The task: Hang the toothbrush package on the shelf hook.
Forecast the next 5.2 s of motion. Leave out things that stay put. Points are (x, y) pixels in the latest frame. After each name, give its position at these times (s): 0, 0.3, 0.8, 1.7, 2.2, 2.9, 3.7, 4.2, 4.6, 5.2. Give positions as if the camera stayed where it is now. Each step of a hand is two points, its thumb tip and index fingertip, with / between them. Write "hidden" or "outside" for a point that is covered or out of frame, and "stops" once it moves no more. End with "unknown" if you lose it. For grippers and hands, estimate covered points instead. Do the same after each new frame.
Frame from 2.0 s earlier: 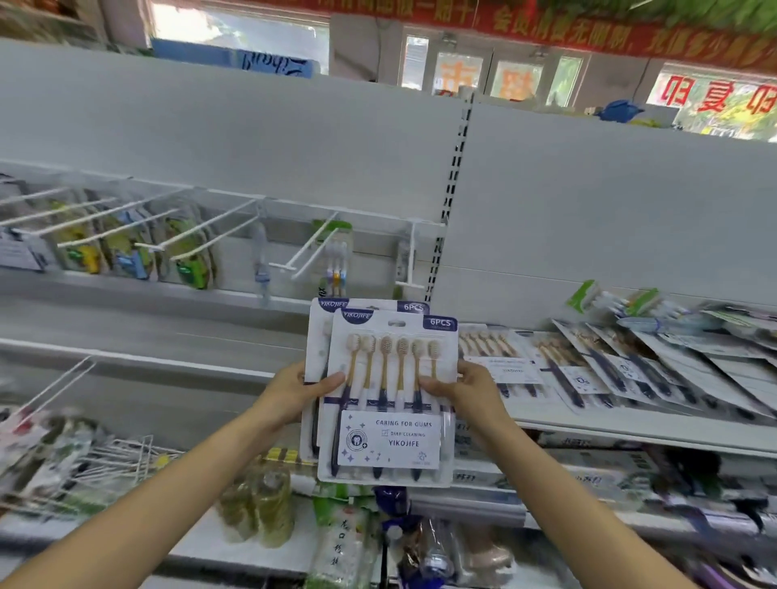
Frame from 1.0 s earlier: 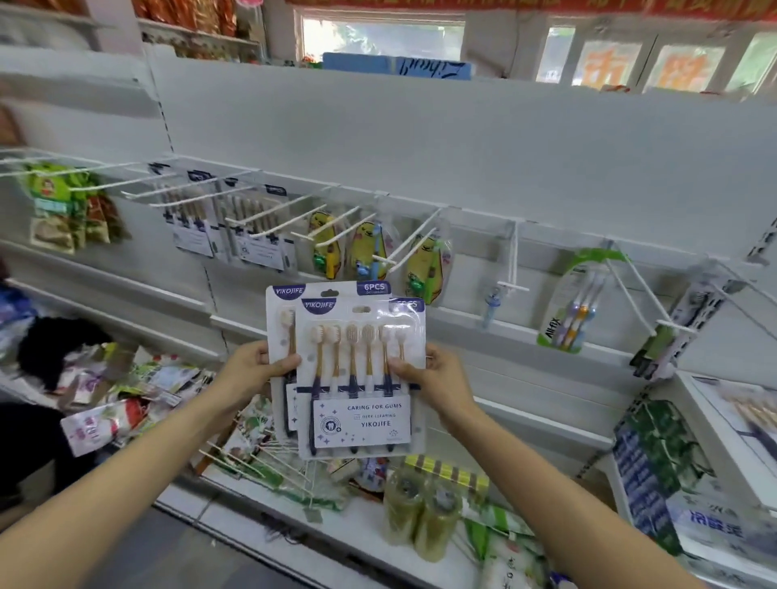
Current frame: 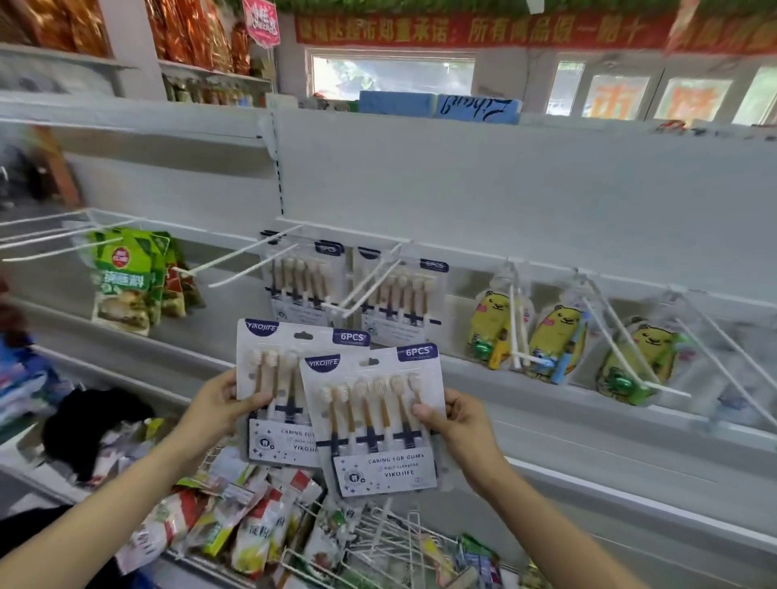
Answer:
white six-pack toothbrush package: (282, 391) (200, 362) (149, 341) (258, 283) (249, 272) (107, 209) (107, 209) hidden hidden hidden
white six-pack toothbrush package: (374, 420) (346, 406) (335, 418) (331, 428) (321, 418) (251, 365) (290, 325) (312, 306) (307, 300) (307, 300)
left hand: (270, 397)/(271, 379) (208, 375)/(207, 357) (189, 353)/(190, 330) (266, 298)/(265, 289) (275, 293)/(271, 286) (175, 374)/(188, 359) (238, 341)/(238, 323) (263, 320)/(264, 307) (253, 321)/(240, 310) (344, 395)/(368, 374)
right hand: (415, 407)/(409, 401) (374, 388)/(372, 381) (354, 402)/(352, 391) (353, 407)/(349, 392) (333, 399)/(334, 384) (252, 348)/(254, 338) (283, 306)/(284, 306) (306, 288)/(308, 288) (313, 315)/(333, 312) (397, 421)/(409, 387)

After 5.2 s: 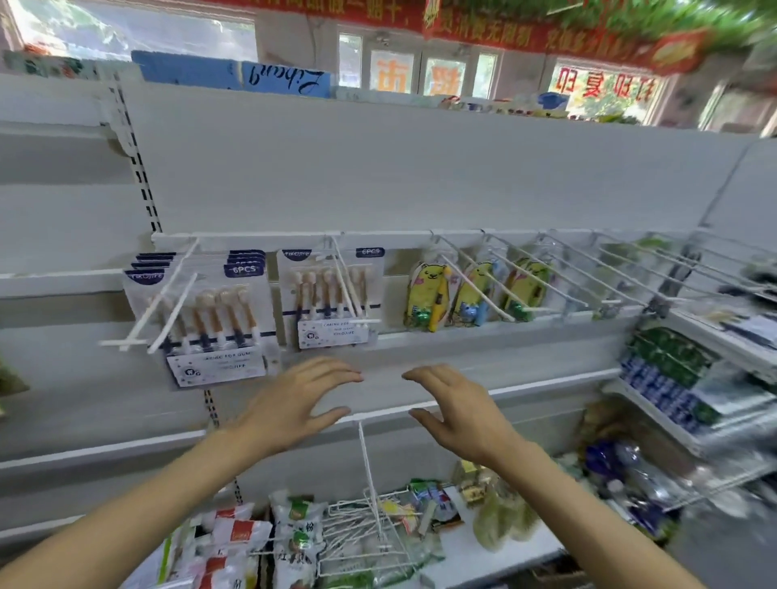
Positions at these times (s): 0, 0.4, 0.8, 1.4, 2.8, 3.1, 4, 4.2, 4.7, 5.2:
white six-pack toothbrush package: hidden (746, 324) (746, 324) (746, 324) (736, 324) (729, 336) (751, 323) (746, 325) (730, 350) (700, 391)
white six-pack toothbrush package: hidden hidden outside outside outside outside outside outside outside (762, 391)
left hand: (350, 408)/(359, 377) (549, 421)/(550, 383) (725, 425)/(721, 388) outside (720, 323)/(705, 309) (720, 330)/(707, 309) (761, 317)/(748, 308) (752, 318)/(751, 308) (735, 345)/(733, 325) (696, 387)/(682, 369)
right hand: (411, 407)/(405, 373) (605, 427)/(593, 385) outside/(763, 394) outside outside outside outside outside outside outside/(776, 366)

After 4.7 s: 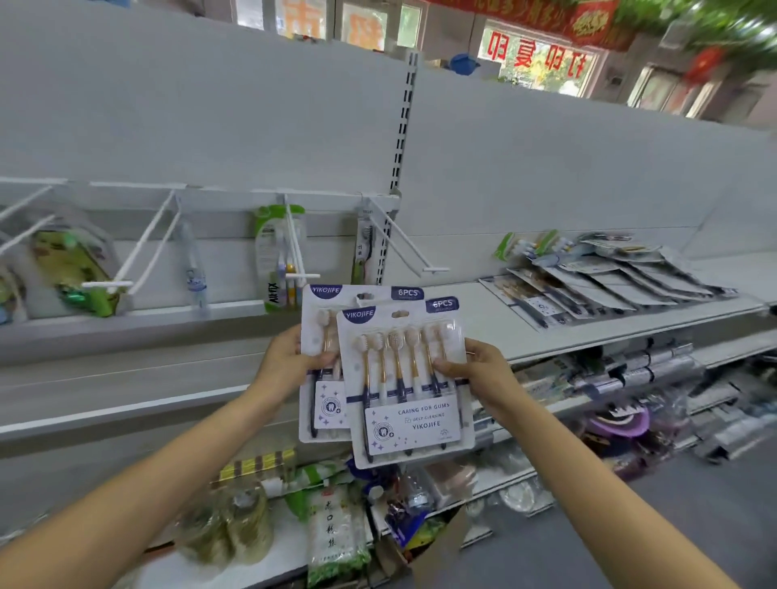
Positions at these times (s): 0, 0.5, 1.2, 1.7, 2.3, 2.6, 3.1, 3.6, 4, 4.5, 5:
white six-pack toothbrush package: (328, 364) (168, 446) outside outside hidden hidden hidden hidden outside hidden hidden
white six-pack toothbrush package: (404, 381) (308, 426) outside outside outside outside outside outside outside outside outside
left hand: (334, 358)/(334, 330) (177, 431)/(170, 402) outside outside outside outside unknown
right hand: (434, 368)/(432, 352) (337, 415)/(333, 393) outside outside outside outside outside outside outside outside outside

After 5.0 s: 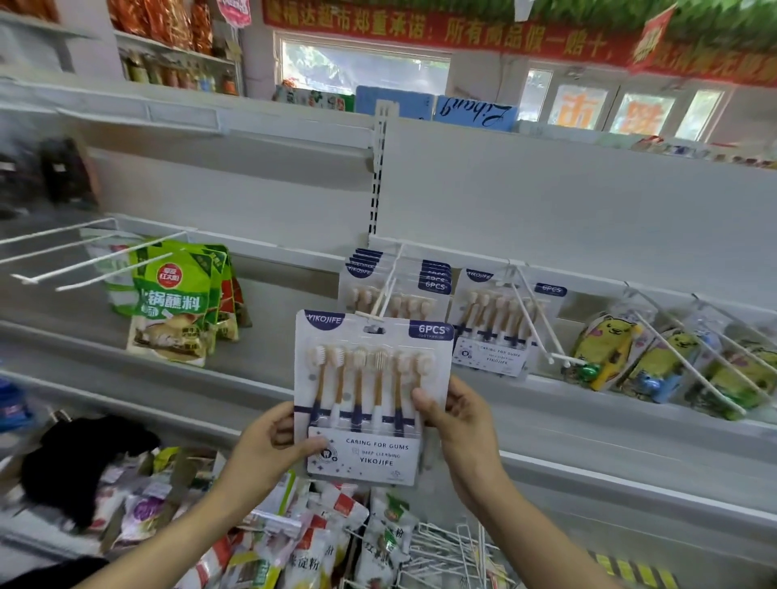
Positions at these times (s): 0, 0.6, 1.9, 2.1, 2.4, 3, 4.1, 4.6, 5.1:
white six-pack toothbrush package: (370, 398) (382, 350) (383, 334) stops
left hand: (328, 446)/(321, 408) (345, 377)/(341, 355) (484, 446)/(499, 405) (590, 489)/(595, 442) outside outside outside outside outside
right hand: (417, 395)/(412, 376) (415, 344)/(414, 340) (555, 462)/(554, 422) (653, 511)/(648, 461) outside outside outside outside outside

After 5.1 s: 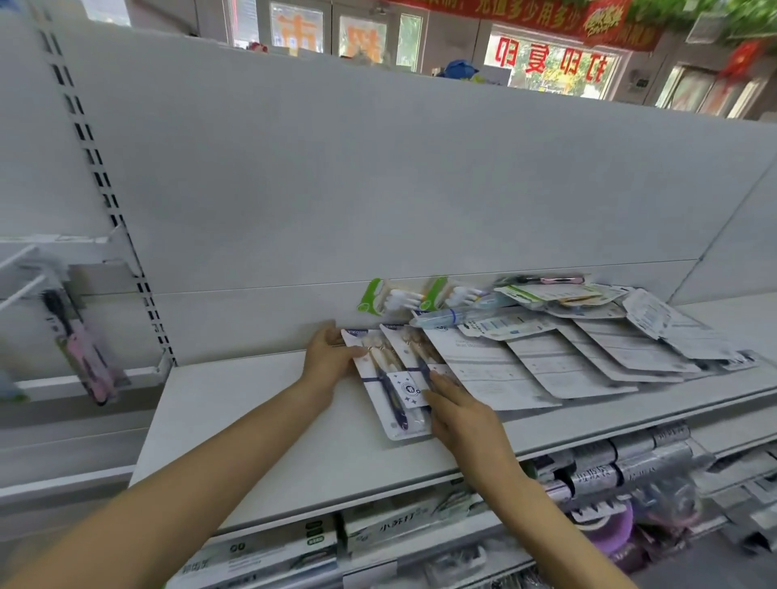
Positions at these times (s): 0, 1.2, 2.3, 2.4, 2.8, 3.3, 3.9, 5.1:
white six-pack toothbrush package: (388, 381) (126, 465) outside outside hidden hidden hidden hidden
white six-pack toothbrush package: (421, 359) (262, 436) outside outside outside hidden hidden hidden
left hand: (364, 355)/(351, 330) (176, 423)/(169, 388) outside outside unknown
right hand: (442, 439)/(429, 408) (298, 409)/(312, 391) outside outside outside unknown

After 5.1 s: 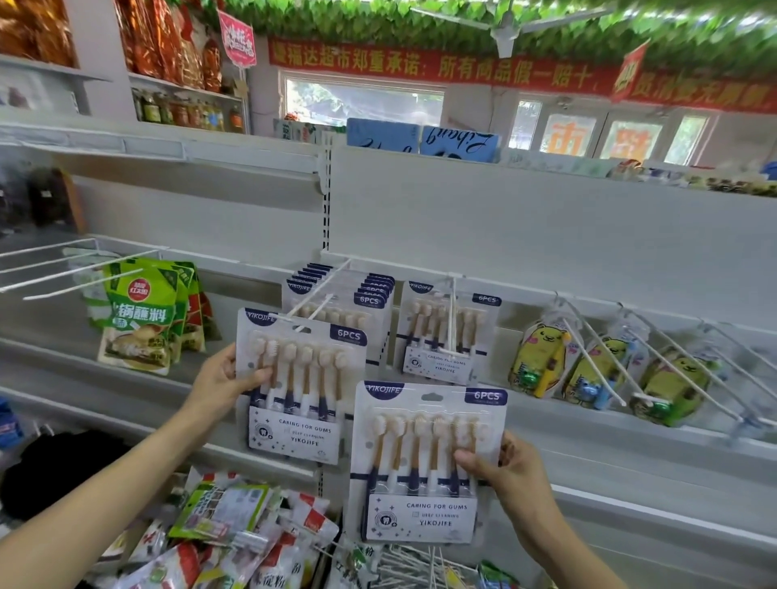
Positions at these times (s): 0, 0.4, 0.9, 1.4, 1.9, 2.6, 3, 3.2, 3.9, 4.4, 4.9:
white six-pack toothbrush package: (300, 386) (325, 352) (325, 347) (318, 318) (318, 318) hidden hidden hidden hidden hidden hidden
white six-pack toothbrush package: (426, 464) (421, 471) (399, 471) (340, 430) (298, 407) (317, 374) (328, 357) (327, 358) (322, 353) (322, 353) hidden
left hand: (269, 377)/(270, 350) (300, 341)/(296, 325) (296, 351)/(275, 324) (274, 474)/(279, 451) (244, 470)/(244, 440) (268, 420)/(268, 399) (287, 398)/(278, 388) (287, 398)/(279, 389) (355, 452)/(360, 431) (609, 509)/(613, 470) outside
right hand: (457, 459)/(457, 438) (449, 462)/(451, 441) (427, 462)/(429, 443) (366, 423)/(370, 407) (330, 386)/(324, 378) (341, 358)/(339, 353) (349, 344)/(348, 345) (350, 345)/(350, 349) (450, 433)/(453, 409) (688, 545)/(681, 490) outside

